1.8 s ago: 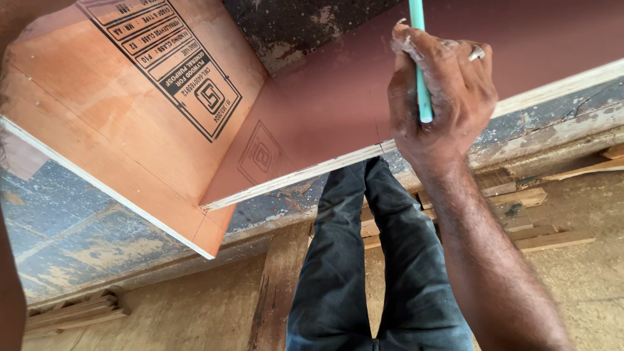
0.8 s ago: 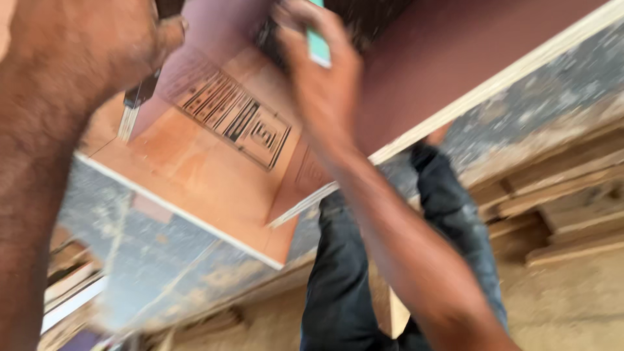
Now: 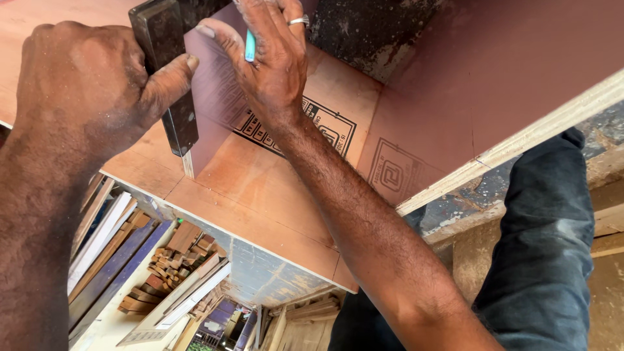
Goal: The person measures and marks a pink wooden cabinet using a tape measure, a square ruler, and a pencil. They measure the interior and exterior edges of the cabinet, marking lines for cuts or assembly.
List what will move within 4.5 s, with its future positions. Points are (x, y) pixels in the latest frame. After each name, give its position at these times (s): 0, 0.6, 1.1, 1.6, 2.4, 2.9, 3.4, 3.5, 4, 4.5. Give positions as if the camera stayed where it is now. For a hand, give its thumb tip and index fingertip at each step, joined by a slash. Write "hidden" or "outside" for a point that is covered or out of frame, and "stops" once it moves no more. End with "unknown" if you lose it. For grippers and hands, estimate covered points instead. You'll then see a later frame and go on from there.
teal pencil: (251, 45) (250, 47) (252, 44) (252, 45) (281, 11) (270, 12) (274, 19) (256, 26) (275, 19) (283, 14)
metal try square: (164, 49) (169, 56) (169, 53) (174, 102) (175, 38) stops
left hand: (190, 76)/(138, 79) (195, 75)/(157, 67) (188, 74)/(151, 73) (194, 68)/(174, 66) (199, 63)/(152, 75) (201, 65)/(156, 76) (202, 65)/(153, 75) (201, 69)/(152, 82) (202, 64)/(151, 83) (203, 71)/(151, 86)
right hand: (216, 36)/outside (214, 35)/(226, 9) (220, 34)/(232, 21) (229, 32)/(237, 39) (306, 10)/(277, 12) (296, 10)/(270, 8) (288, 13)/outside (273, 24)/(254, 7) (294, 23)/(269, 16) (292, 26)/(277, 15)

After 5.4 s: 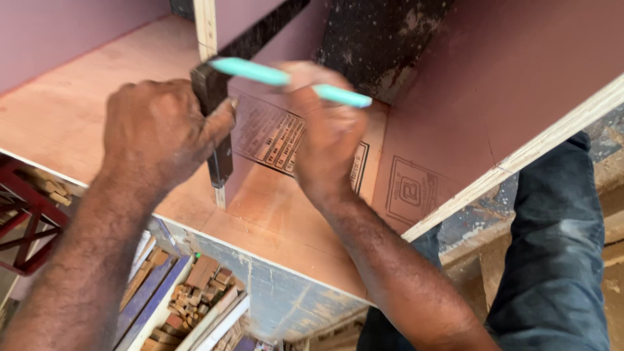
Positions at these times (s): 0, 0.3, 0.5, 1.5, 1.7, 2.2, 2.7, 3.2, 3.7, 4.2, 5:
teal pencil: (287, 80) (305, 59) (301, 62) (300, 65) (300, 71) (306, 72) (299, 73) (308, 60) (303, 74) (295, 71) (297, 73)
right hand: (300, 84)/(284, 81) (315, 67)/(303, 57) (304, 63)/(293, 53) (306, 68)/(294, 57) (308, 75)/(294, 67) (305, 73)/(294, 63) (298, 81)/(292, 67) (304, 62)/(301, 47) (309, 88)/(295, 78) (296, 78)/(287, 69) (281, 61)/(280, 40)

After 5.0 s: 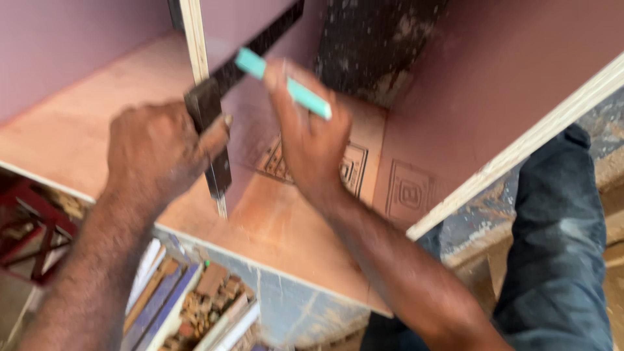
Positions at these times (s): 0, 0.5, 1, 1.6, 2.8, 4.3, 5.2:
teal pencil: (287, 86) (352, 217) (552, 309) outside hidden hidden outside
metal try square: (205, 105) (212, 99) (304, 267) outside hidden hidden hidden
blue and white tape measure: hidden hidden hidden hidden outside outside (364, 172)
left hand: (225, 122)/(187, 139) (230, 121)/(199, 127) (311, 282)/(299, 273) outside outside outside (330, 169)/(325, 144)
right hand: (270, 76)/(269, 56) (338, 219)/(330, 200) (527, 307)/(519, 299) outside unknown

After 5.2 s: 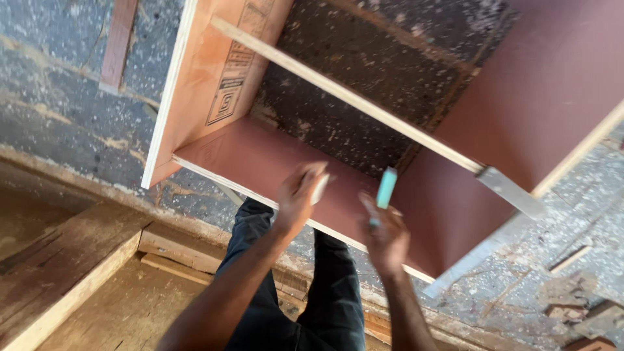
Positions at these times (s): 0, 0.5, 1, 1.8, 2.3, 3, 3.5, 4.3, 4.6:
teal pencil: (386, 188) (324, 114) (403, 133) (398, 91) (397, 91) (347, 64) (303, 74) (282, 58) (288, 67)
blue and white tape measure: (319, 188) (314, 144) (311, 103) (304, 73) (303, 73) (285, 63) (283, 64) (271, 57) (274, 59)
left hand: (317, 172)/(325, 168) (302, 133)/(303, 131) (226, 46)/(223, 49) (247, 42)/(251, 51) (315, 76)/(314, 87) (313, 73)/(313, 85) (316, 86)/(317, 91) (310, 82)/(312, 89) (310, 84)/(312, 94)
right hand: (361, 217)/(366, 200) (308, 146)/(313, 126) (385, 153)/(386, 140) (380, 126)/(380, 109) (380, 128)/(380, 109) (309, 83)/(321, 47) (293, 66)/(309, 66) (271, 50)/(271, 41) (279, 59)/(279, 50)

